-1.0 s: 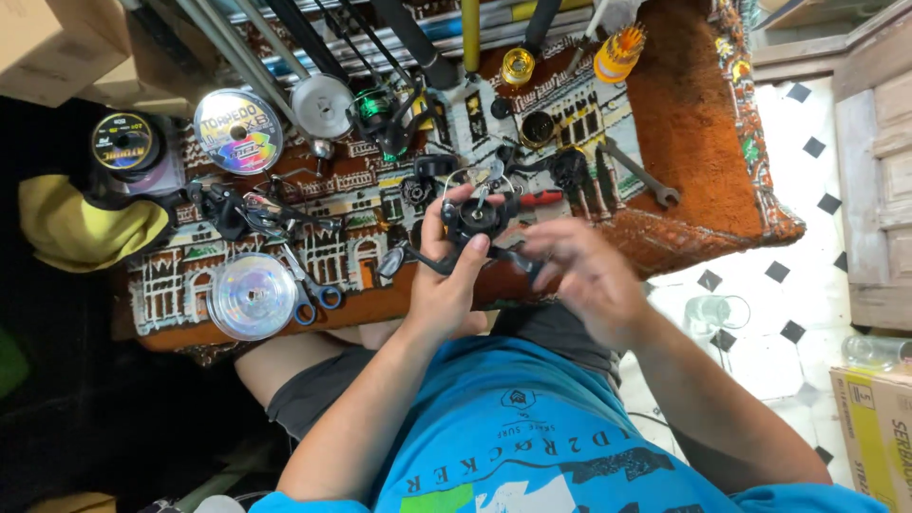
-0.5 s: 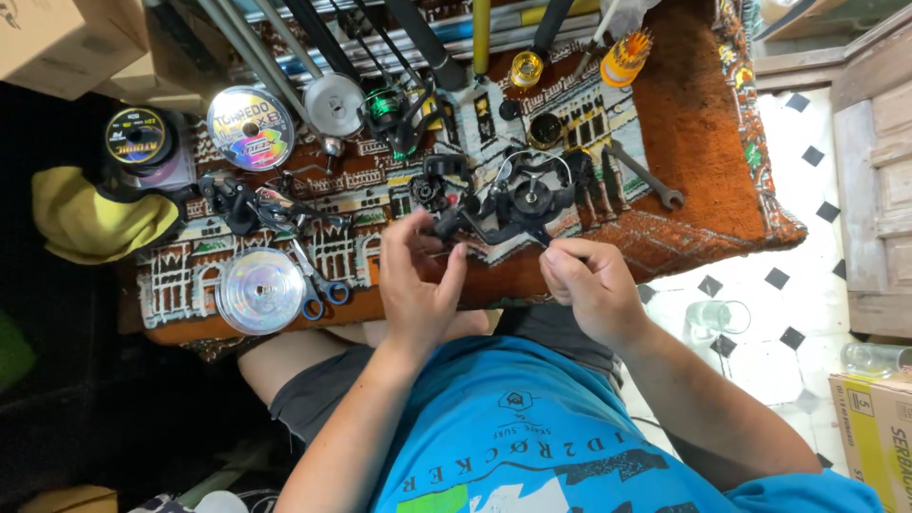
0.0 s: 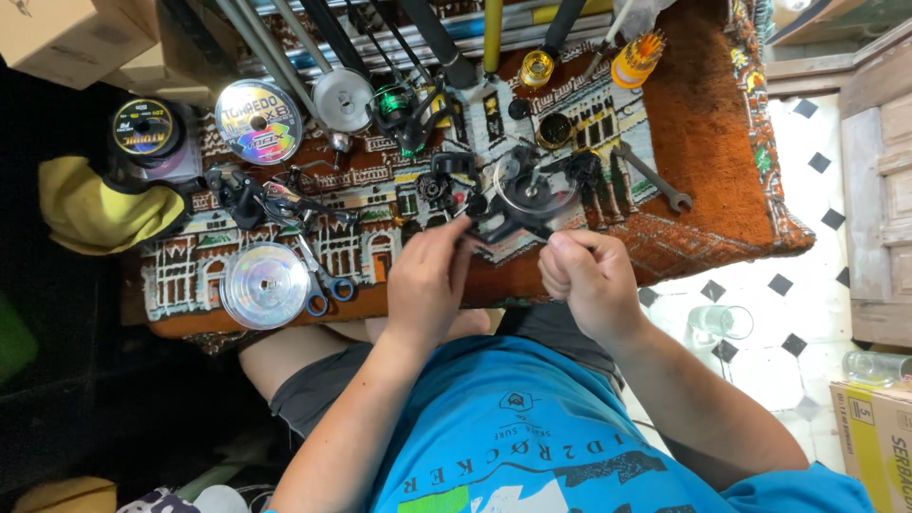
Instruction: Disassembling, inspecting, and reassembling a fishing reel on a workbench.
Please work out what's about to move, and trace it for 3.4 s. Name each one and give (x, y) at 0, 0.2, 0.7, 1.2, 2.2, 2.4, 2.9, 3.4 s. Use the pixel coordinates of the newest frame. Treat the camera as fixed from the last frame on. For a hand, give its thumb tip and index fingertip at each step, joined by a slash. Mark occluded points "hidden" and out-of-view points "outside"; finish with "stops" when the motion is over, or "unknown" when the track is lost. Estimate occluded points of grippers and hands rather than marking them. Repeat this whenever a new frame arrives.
black spinning fishing reel: (523, 195) (538, 181) (527, 203) (526, 207) (548, 196) (549, 187) (545, 188) (557, 209)
left hand: (471, 241)/(470, 218) (504, 267)/(498, 245) (460, 213)/(453, 204) (460, 217)/(460, 215) (499, 250)/(494, 242) (493, 245)/(488, 242) (498, 254)/(493, 248) (460, 238)/(491, 209)
right hand: (554, 236)/(574, 282) (553, 223)/(565, 275) (535, 249)/(565, 300) (536, 258)/(568, 309) (547, 250)/(571, 302) (554, 242)/(572, 292) (541, 240)/(570, 288) (604, 250)/(619, 285)

